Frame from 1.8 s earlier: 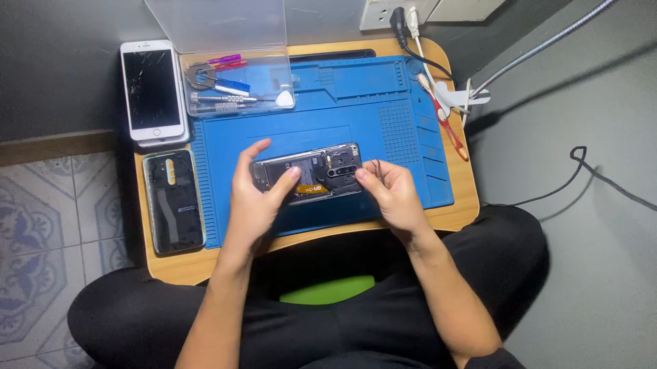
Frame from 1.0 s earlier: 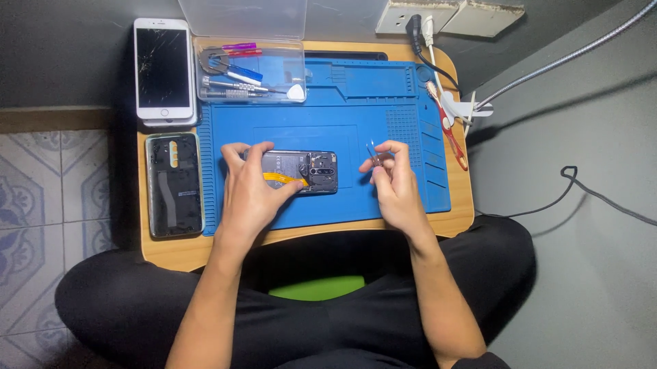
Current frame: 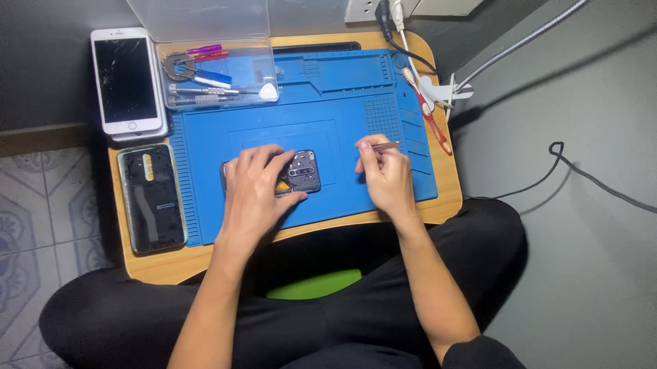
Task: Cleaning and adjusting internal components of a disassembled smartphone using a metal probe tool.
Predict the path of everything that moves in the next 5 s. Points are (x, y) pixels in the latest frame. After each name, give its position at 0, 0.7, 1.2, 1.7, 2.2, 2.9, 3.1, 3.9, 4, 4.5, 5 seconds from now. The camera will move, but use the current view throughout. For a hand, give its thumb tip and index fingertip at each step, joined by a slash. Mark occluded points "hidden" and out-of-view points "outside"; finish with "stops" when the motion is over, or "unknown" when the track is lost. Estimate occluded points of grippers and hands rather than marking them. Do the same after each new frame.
curved metal tweezers: (382, 147) (361, 162) (353, 164) (347, 168) stops
right hand: (365, 145)/(357, 151) (347, 161)/(340, 154) (330, 165)/(330, 160) (327, 170)/(326, 167) stops

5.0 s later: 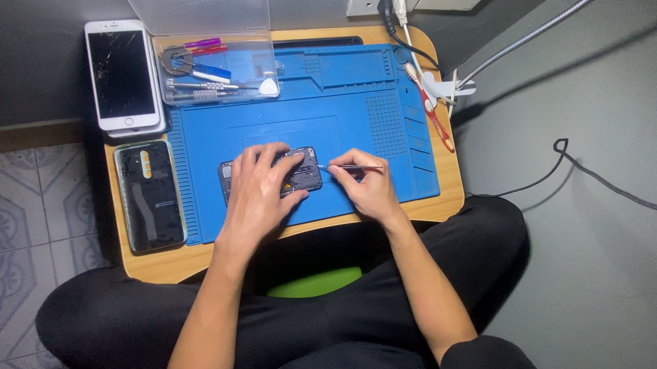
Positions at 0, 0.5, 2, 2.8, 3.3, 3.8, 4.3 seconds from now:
curved metal tweezers: (352, 167) (353, 165) (352, 166) (352, 165) (354, 165) (367, 183) (364, 190)
left hand: (302, 195)/(301, 160) (302, 195)/(301, 159) (301, 194)/(299, 159) (300, 193)/(299, 159) (302, 194)/(300, 159) (321, 178)/(324, 169) (311, 173)/(315, 172)
right hand: (332, 169)/(331, 166) (332, 167)/(331, 164) (330, 166)/(330, 164) (331, 164)/(329, 162) (332, 163)/(332, 162) (335, 179)/(339, 179) (335, 177)/(333, 180)

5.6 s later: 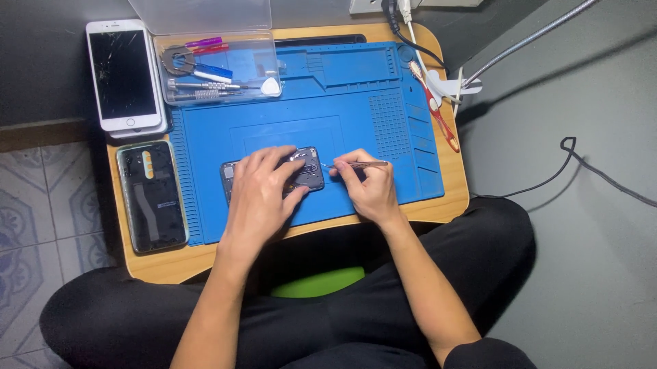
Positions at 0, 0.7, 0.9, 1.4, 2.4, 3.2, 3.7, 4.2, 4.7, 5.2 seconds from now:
curved metal tweezers: (358, 164) (353, 166) (355, 166) (352, 167) (352, 167) (359, 178) (358, 198) (376, 189) (381, 177) (355, 179)
left hand: (305, 189)/(303, 163) (305, 188)/(304, 166) (305, 189)/(304, 166) (304, 188)/(304, 166) (305, 188)/(304, 165) (320, 183)/(316, 164) (311, 178)/(315, 176) (310, 181)/(317, 185) (327, 207)/(333, 187) (308, 194)/(277, 153)
right hand: (338, 161)/(333, 168) (333, 162)/(330, 172) (334, 160)/(331, 170) (332, 161)/(329, 169) (333, 162)/(327, 167) (334, 170)/(328, 172) (329, 185)/(327, 182) (347, 175)/(344, 169) (371, 161)/(352, 155) (344, 166)/(327, 160)

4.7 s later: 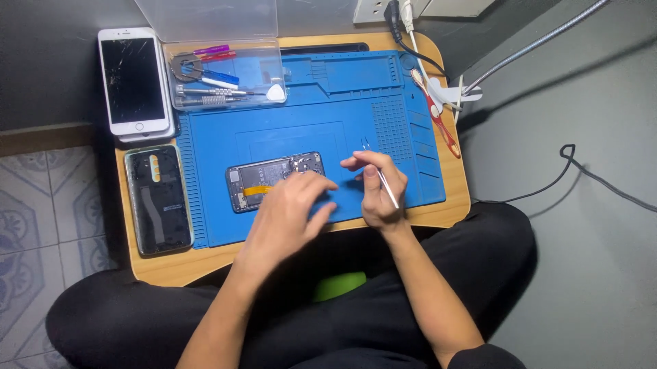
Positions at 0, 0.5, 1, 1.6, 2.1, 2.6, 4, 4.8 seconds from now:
opened smartphone with exposed internals: (274, 181) (278, 176) (279, 179) (308, 193) (325, 225) (323, 227) (319, 221) (317, 224)
curved metal tweezers: (383, 178) (356, 181) (356, 180) (372, 182) (372, 185) (374, 188) (401, 165) (373, 180)
left hand: (328, 208)/(335, 189) (309, 196)/(278, 155) (307, 209)/(281, 160) (333, 205)/(313, 175) (331, 196)/(329, 201) (329, 192)/(329, 202) (324, 186)/(326, 181) (322, 188)/(325, 179)
right hand: (373, 163)/(353, 156) (346, 167)/(328, 162) (345, 167)/(329, 158) (340, 176)/(344, 158) (340, 182)/(344, 165) (338, 182)/(341, 165) (400, 157)/(407, 137) (353, 178)/(352, 167)

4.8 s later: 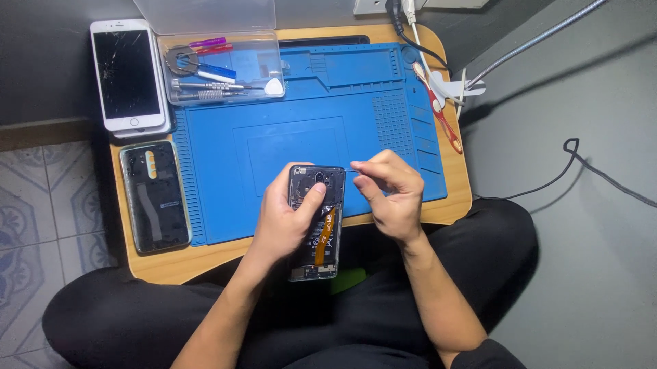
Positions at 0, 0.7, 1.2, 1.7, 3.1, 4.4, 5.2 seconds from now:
curved metal tweezers: (373, 177) (351, 185) stops
left hand: (321, 186)/(324, 176) (326, 194)/(327, 188) (327, 199)/(327, 191) (328, 200)/(330, 190) (324, 198)/(326, 188) stops
right hand: (352, 175)/(351, 164) (348, 182)/(335, 175) (349, 186)/(337, 179) (349, 189)/(337, 182) (341, 184)/(332, 177) stops

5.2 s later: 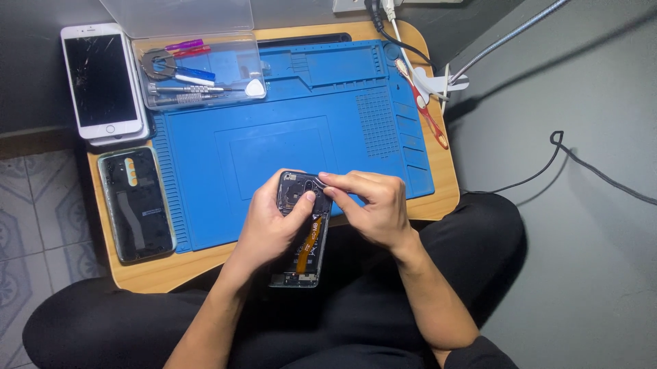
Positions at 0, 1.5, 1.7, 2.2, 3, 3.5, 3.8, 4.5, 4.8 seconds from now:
opened smartphone with exposed internals: (302, 230) (300, 230) (300, 230) (296, 228) (283, 218) (289, 220) (301, 223) (309, 227) (310, 228)
curved metal tweezers: (338, 190) (337, 189) (337, 190) (362, 174) (362, 202) (337, 166) (341, 171) (333, 193) (336, 192)
left hand: (310, 199)/(314, 187) (310, 200)/(312, 188) (310, 201)/(313, 189) (303, 196)/(306, 184) (286, 182)/(289, 180) (289, 186)/(294, 181) (303, 192)/(306, 179) (313, 194)/(318, 183) (313, 193)/(318, 184)
right hand: (330, 185)/(321, 180) (328, 183)/(318, 177) (330, 185)/(321, 181) (362, 169)/(352, 174) (327, 217)/(331, 205) (335, 171)/(320, 175) (345, 172)/(326, 147) (322, 186)/(321, 191) (323, 184)/(325, 191)

